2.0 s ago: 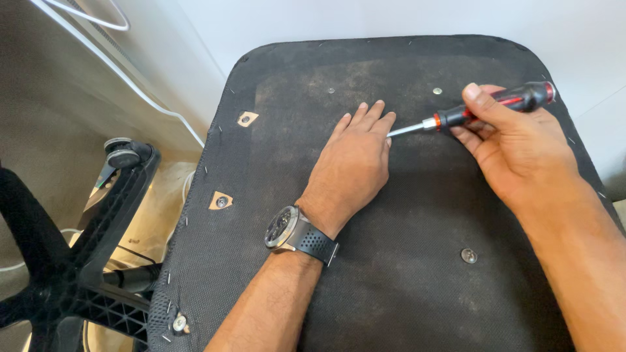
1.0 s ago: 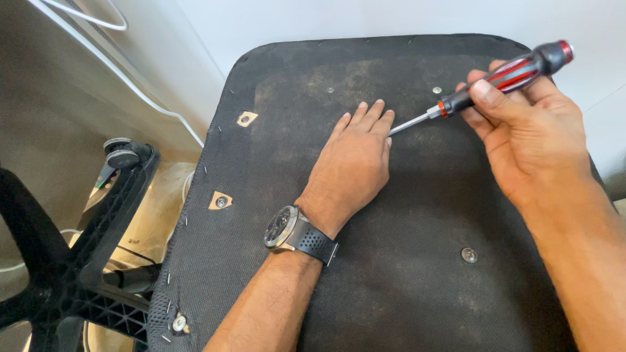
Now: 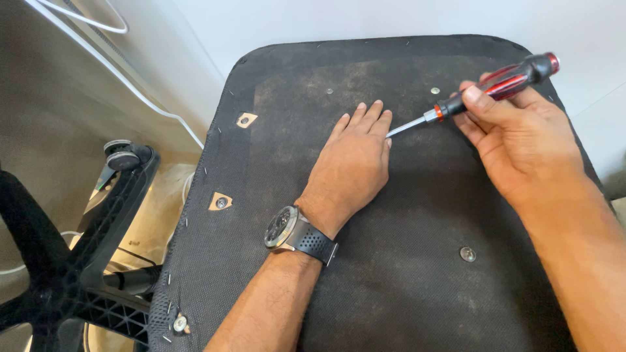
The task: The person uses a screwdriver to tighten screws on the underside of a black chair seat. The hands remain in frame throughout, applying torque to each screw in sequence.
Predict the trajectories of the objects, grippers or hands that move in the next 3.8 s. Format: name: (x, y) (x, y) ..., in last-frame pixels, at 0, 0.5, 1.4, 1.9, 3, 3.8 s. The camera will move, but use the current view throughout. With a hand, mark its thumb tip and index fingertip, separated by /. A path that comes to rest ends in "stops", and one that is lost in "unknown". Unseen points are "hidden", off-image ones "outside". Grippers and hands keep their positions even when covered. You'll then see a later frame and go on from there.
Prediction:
right hand: (475, 89)/(483, 79) (478, 99)/(485, 79) (480, 85)/(486, 77) (486, 99)/(491, 78) (473, 103)/(484, 79) (482, 89)/(490, 84)

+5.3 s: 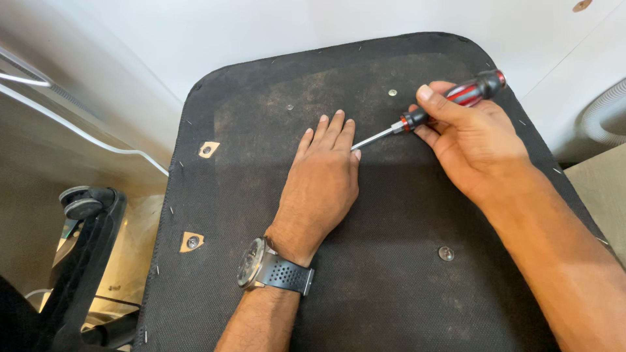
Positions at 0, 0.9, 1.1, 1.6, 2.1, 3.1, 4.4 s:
red and black screwdriver: (428, 112) (419, 101) (419, 105) (419, 101) (429, 110) stops

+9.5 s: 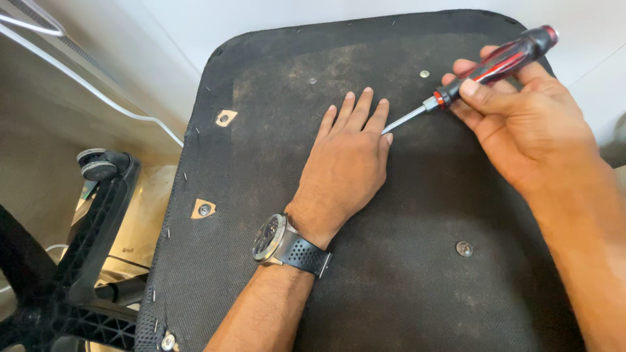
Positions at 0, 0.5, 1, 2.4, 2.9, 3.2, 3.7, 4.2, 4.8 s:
red and black screwdriver: (467, 84) (476, 100) (465, 86) (463, 81) (476, 92) (471, 84) (473, 85) (473, 79) (468, 84)
right hand: (476, 84)/(488, 53) (486, 57)/(487, 61) (477, 85)/(479, 64) (475, 83)/(486, 63) (475, 71)/(487, 61) (474, 69)/(483, 56) (475, 80)/(486, 55) (479, 66)/(492, 53) (479, 85)/(484, 64)

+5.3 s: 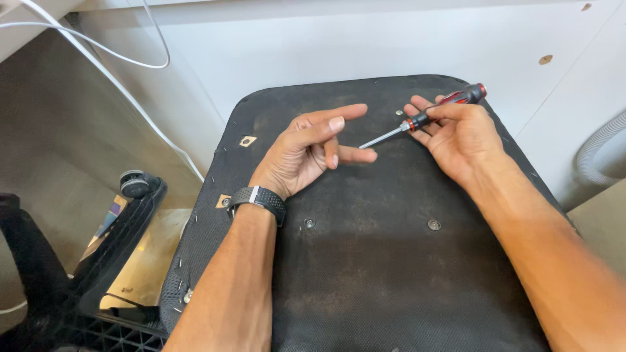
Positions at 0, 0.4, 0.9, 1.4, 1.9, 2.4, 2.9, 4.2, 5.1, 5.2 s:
red and black screwdriver: (423, 118) (429, 118) (423, 110) (417, 106) (424, 113) (415, 107) (423, 110) (409, 99) (414, 109) (416, 107)
left hand: (339, 114)/(370, 106) (359, 140)/(351, 112) (366, 144)/(360, 133) (359, 143)/(358, 130) (357, 143)/(357, 130) (355, 144)/(356, 137) (357, 142)/(360, 126) (369, 140)/(370, 128) (361, 138)/(363, 134) (359, 142)/(359, 137)
right hand: (431, 110)/(436, 98) (431, 103)/(440, 96) (429, 96)/(438, 88) (424, 97)/(429, 89) (424, 92)/(434, 95) (420, 103)/(428, 93) (419, 98)/(427, 96) (412, 91)/(415, 80) (419, 106)/(422, 93) (421, 100)/(427, 97)

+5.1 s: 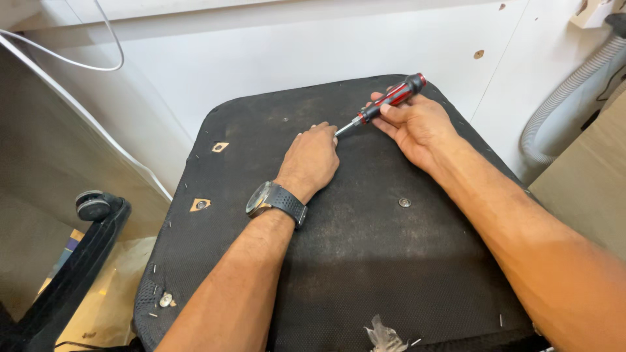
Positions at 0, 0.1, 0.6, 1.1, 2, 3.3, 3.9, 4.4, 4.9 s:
red and black screwdriver: (379, 108) (381, 106) (389, 107) (390, 102) (388, 106) (388, 103) (388, 108) (384, 100) (397, 110)
right hand: (384, 105)/(386, 93) (385, 99)/(390, 96) (388, 95)/(397, 89) (389, 87)/(398, 78) (392, 98)/(397, 91) (391, 94)/(396, 87) (390, 95)/(394, 89) (390, 98)/(392, 88) (391, 95)/(396, 91)

